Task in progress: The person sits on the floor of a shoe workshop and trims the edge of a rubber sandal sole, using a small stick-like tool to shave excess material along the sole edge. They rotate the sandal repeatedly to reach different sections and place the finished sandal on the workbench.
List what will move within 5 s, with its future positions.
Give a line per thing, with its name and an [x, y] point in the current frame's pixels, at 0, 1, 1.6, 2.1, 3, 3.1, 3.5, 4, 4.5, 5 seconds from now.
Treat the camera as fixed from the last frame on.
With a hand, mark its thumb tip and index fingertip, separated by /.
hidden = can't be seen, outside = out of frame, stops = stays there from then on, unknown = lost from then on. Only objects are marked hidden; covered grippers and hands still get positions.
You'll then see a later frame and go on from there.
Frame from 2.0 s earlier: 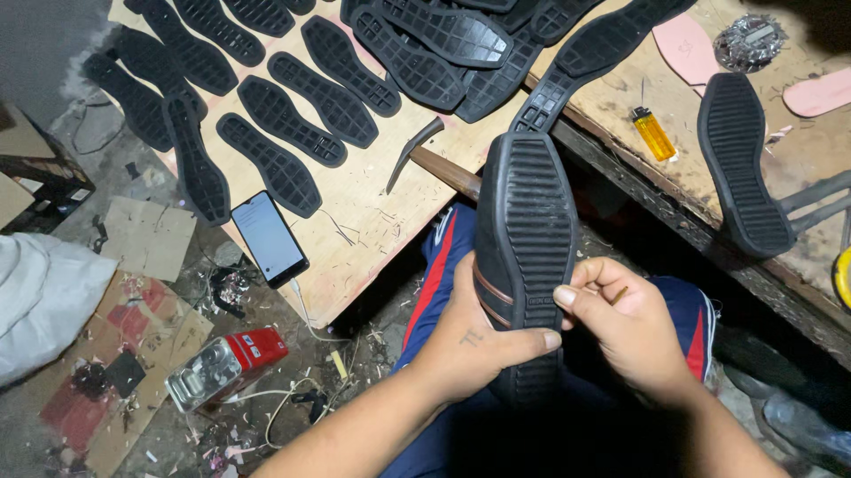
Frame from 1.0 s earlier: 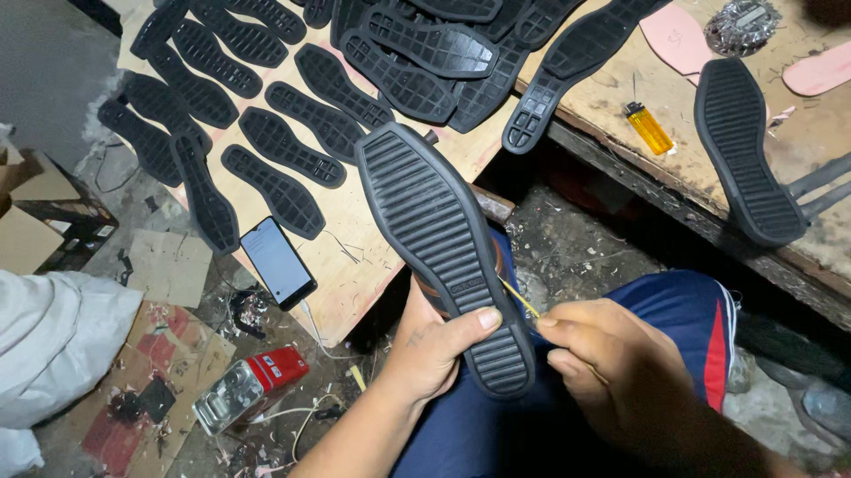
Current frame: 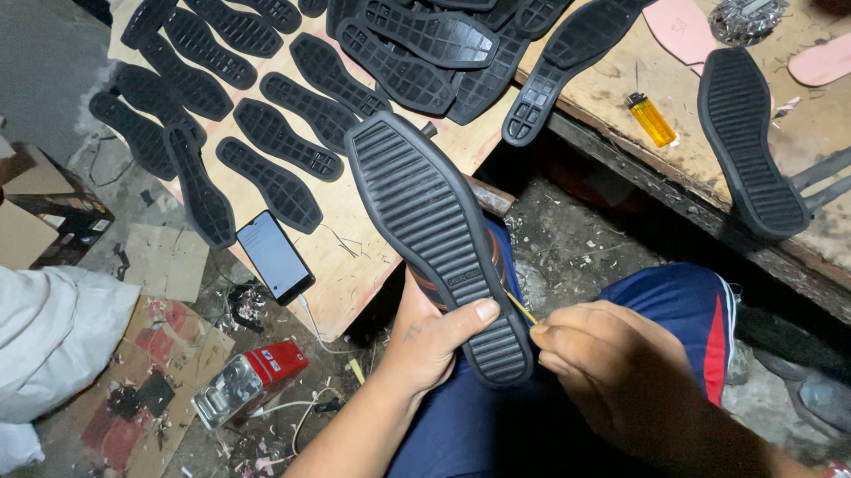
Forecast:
black ribbed rubber sole: [436, 242] [442, 218] [432, 215] [427, 212] [409, 193] [408, 194] [408, 192] [404, 192] [417, 202] [463, 202]
black shoe upper with brown strap and pink insole: [425, 276] [414, 229] [406, 227] [402, 226] [390, 220] [389, 221] [389, 221] [384, 220] [398, 227] [439, 236]
thin yellow stick tool: [525, 311] [561, 274] [552, 289] [537, 295] [510, 302] [503, 298] [471, 282] [492, 302] [536, 295] [495, 285]
left hand: [495, 310]/[485, 252] [464, 233]/[475, 227] [457, 227]/[472, 229] [457, 224]/[462, 219] [458, 216]/[438, 204] [457, 215]/[435, 203] [460, 218]/[436, 203] [455, 217]/[428, 202] [471, 239]/[443, 212] [510, 264]/[441, 217]
right hand: [544, 363]/[543, 336] [550, 280]/[551, 279] [549, 293]/[547, 291] [536, 304]/[530, 298] [506, 323]/[503, 302] [502, 324]/[499, 301] [480, 319]/[470, 293] [493, 330]/[491, 311] [540, 314]/[536, 298] [507, 310]/[502, 292]

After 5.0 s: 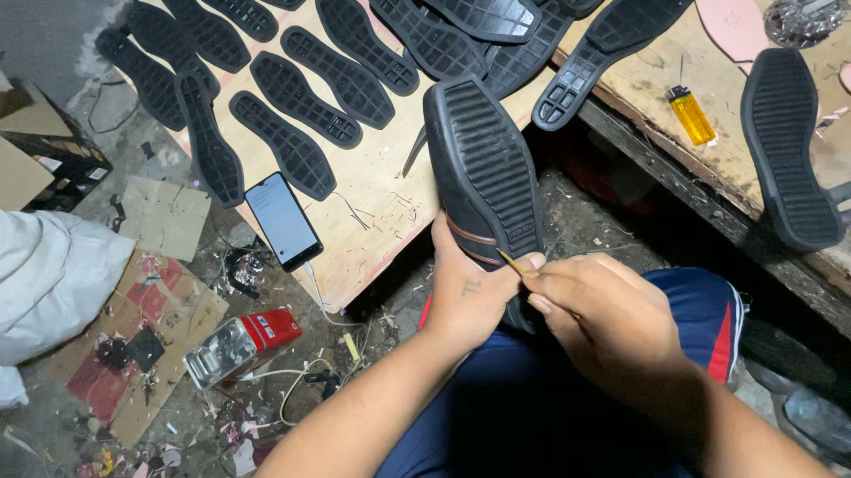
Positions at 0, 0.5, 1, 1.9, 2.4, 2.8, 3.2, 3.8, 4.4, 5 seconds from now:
black ribbed rubber sole: [495, 186] [473, 214] [485, 218] [492, 252] [497, 266] [482, 271] [510, 276] [522, 264] [529, 261] [521, 274]
black shoe upper with brown strap and pink insole: [465, 219] [454, 240] [462, 251] [459, 240] [468, 231] [457, 237] [480, 237] [495, 236] [505, 232] [497, 236]
thin yellow stick tool: [525, 275] [596, 289] hidden hidden [530, 302] [526, 300] [541, 304] [556, 288] [582, 261] [595, 263]
left hand: [538, 255]/[468, 200] [513, 271]/[510, 214] [517, 289]/[511, 210] [499, 231]/[486, 182] [501, 236]/[489, 203] [487, 232]/[476, 202] [524, 242]/[513, 214] [538, 254]/[527, 223] [547, 256]/[537, 224] [541, 257]/[528, 227]
right hand: [535, 302]/[533, 283] [595, 299]/[602, 287] [604, 276]/[602, 269] [511, 293]/[526, 224] [508, 318]/[544, 240] [500, 319]/[532, 238] [514, 323]/[555, 242] [635, 276]/[625, 243] [587, 274]/[579, 257] [597, 269]/[593, 259]

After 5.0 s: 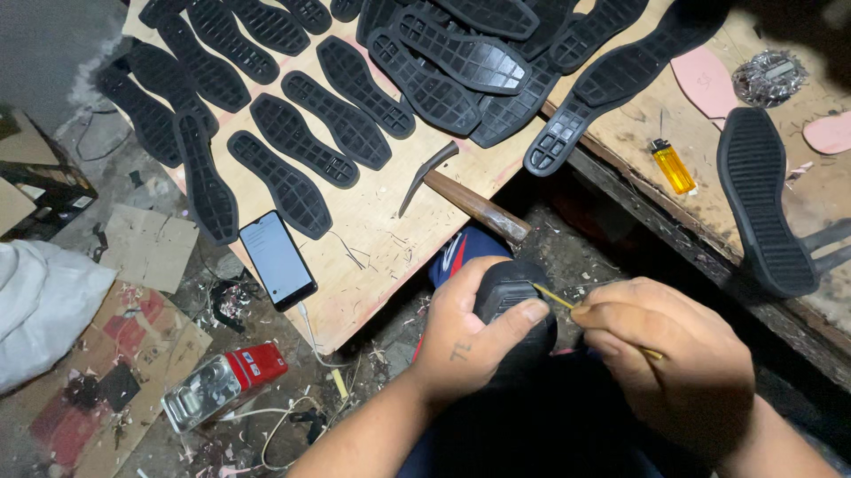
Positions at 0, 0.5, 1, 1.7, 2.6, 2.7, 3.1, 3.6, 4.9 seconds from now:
black ribbed rubber sole: [519, 325] [490, 325] [480, 330] [478, 329] [452, 317] [445, 316] [438, 309] [427, 304] [599, 297]
black shoe upper with brown strap and pink insole: [495, 287] [459, 284] [448, 284] [449, 278] [467, 284] [465, 284] [459, 282] [459, 294] [578, 288]
thin yellow stick tool: [592, 319] [549, 308] [526, 308] [517, 307] [495, 330] [493, 331] [483, 328] [476, 344] [637, 341]
left hand: [538, 310]/[524, 278] [498, 302]/[487, 272] [482, 303]/[471, 274] [482, 303]/[470, 272] [431, 273]/[428, 256] [424, 269]/[422, 253] [407, 264]/[409, 253] [385, 252]/[393, 248] [624, 308]/[598, 270]
right hand: [594, 325]/[590, 315] [567, 346]/[565, 323] [545, 348]/[543, 317] [535, 354]/[535, 325] [511, 383]/[501, 356] [508, 384]/[497, 358] [502, 383]/[490, 358] [493, 400]/[482, 375] [636, 341]/[641, 333]

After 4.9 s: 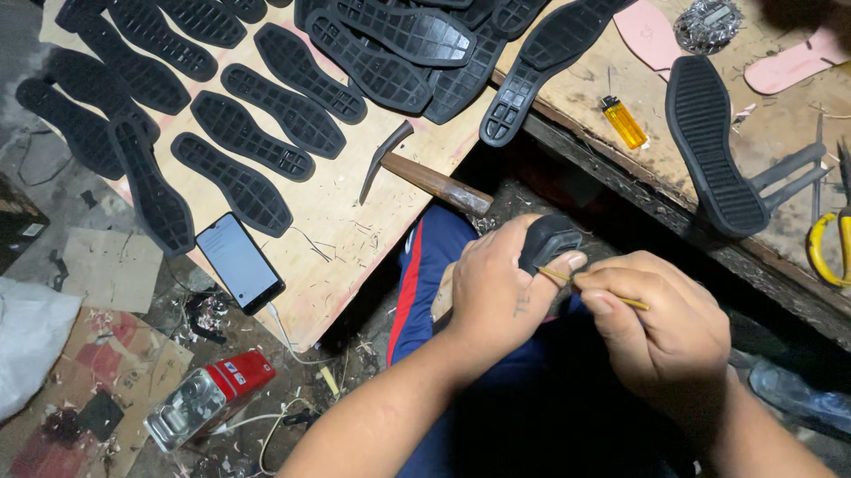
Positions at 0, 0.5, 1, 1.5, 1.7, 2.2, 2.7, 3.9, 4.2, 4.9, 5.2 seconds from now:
black ribbed rubber sole: [556, 252] [559, 251] [563, 252] [561, 250] [560, 247] [554, 265] [565, 294] [556, 324] [557, 327] [562, 312] [559, 313]
black shoe upper with brown strap and pink insole: [535, 246] [536, 248] [537, 249] [535, 248] [533, 248] [533, 245] [541, 268] [543, 293] stops
thin yellow stick tool: [592, 288] [596, 281] [610, 275] [600, 277] [583, 286] hidden hidden [664, 295] [658, 297] [564, 328] [553, 322]
left hand: [579, 259]/[553, 226] [577, 262]/[554, 232] [579, 268]/[556, 236] [576, 264]/[555, 234] [577, 261]/[556, 231] [580, 276]/[552, 223] [570, 319]/[558, 242] [513, 340]/[508, 312] [515, 342]/[514, 288] [545, 334]/[512, 280] [542, 335]/[513, 282]
right hand: [591, 288]/[595, 279] [589, 279]/[597, 272] [606, 272]/[614, 265] [591, 279]/[599, 272] [573, 296]/[586, 287] [623, 273]/[616, 238] [624, 264]/[619, 270] [631, 299]/[627, 285] [629, 307]/[627, 286] [589, 340]/[582, 324] [568, 340]/[565, 323]

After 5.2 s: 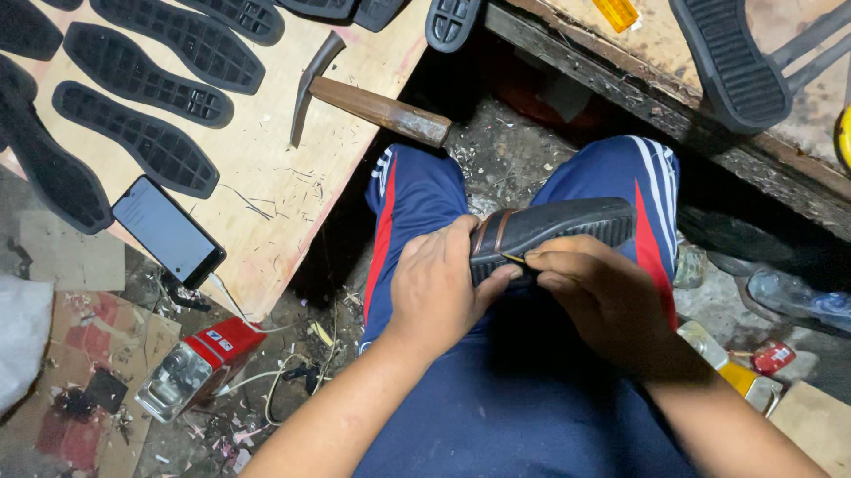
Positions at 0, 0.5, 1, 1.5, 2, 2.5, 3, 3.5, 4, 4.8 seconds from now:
black ribbed rubber sole: [532, 250] [531, 248] [528, 253] [544, 257] [558, 255] [558, 253] [558, 252] [563, 252] stops
black shoe upper with brown strap and pink insole: [513, 228] [512, 228] [512, 228] [521, 229] [540, 231] [544, 228] stops
thin yellow stick tool: [525, 262] [521, 258] [543, 247] [568, 252] [594, 257] [619, 262] [573, 255] [620, 248] [628, 246] [619, 245]
left hand: [515, 277]/[476, 220] [516, 276]/[478, 220] [518, 274]/[478, 220] [518, 275]/[479, 220] [561, 272]/[537, 205] [576, 260]/[541, 211] [570, 263]/[544, 211] stops
right hand: [543, 281]/[538, 262] [541, 280]/[537, 265] [557, 270]/[561, 255] [629, 236]/[628, 215] [592, 253]/[621, 198] [640, 261]/[624, 244] [592, 274]/[585, 258] [632, 258]/[623, 250] [645, 254]/[636, 248] [639, 254]/[624, 252]

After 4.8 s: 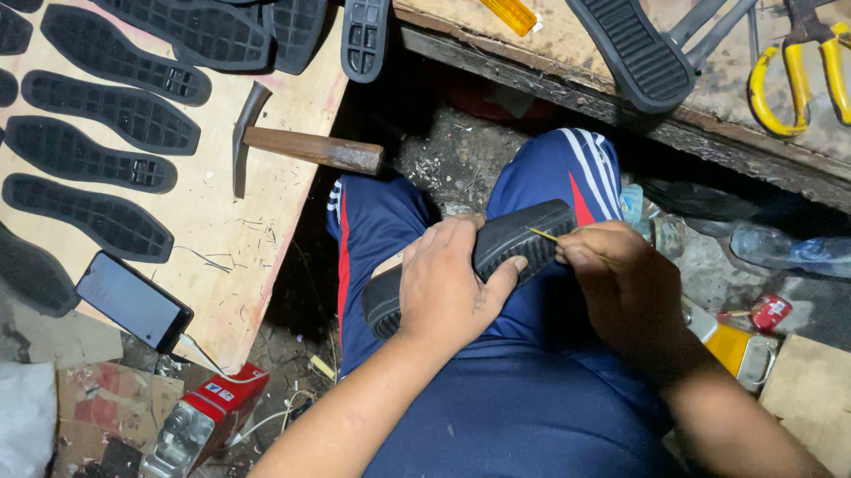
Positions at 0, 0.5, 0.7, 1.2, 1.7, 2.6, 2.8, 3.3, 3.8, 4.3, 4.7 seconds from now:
black ribbed rubber sole: [497, 258] [497, 255] [495, 260] [507, 301] [574, 281] stops
black shoe upper with brown strap and pink insole: [487, 236] [486, 237] [485, 237] [495, 250] [467, 273] [417, 184] [416, 174] [428, 161] hidden hidden hidden
thin yellow stick tool: [558, 240] [500, 266] hidden hidden hidden hidden [561, 314] [718, 179] outside outside hidden
left hand: [518, 265]/[483, 222] [511, 268]/[480, 219] [518, 272]/[479, 222] [500, 280]/[489, 228] [452, 315]/[481, 227] [405, 146]/[401, 117] [385, 133]/[408, 112] [396, 165]/[398, 114] [399, 224]/[388, 202] [411, 210]/[403, 193] [404, 210]/[399, 194]
right hand: [576, 247]/[566, 245] [531, 281]/[521, 273] [571, 263]/[557, 252] [604, 277]/[610, 261] [668, 230]/[657, 223] [557, 265]/[513, 254] [549, 260]/[492, 256] [550, 240]/[521, 201] outside outside outside

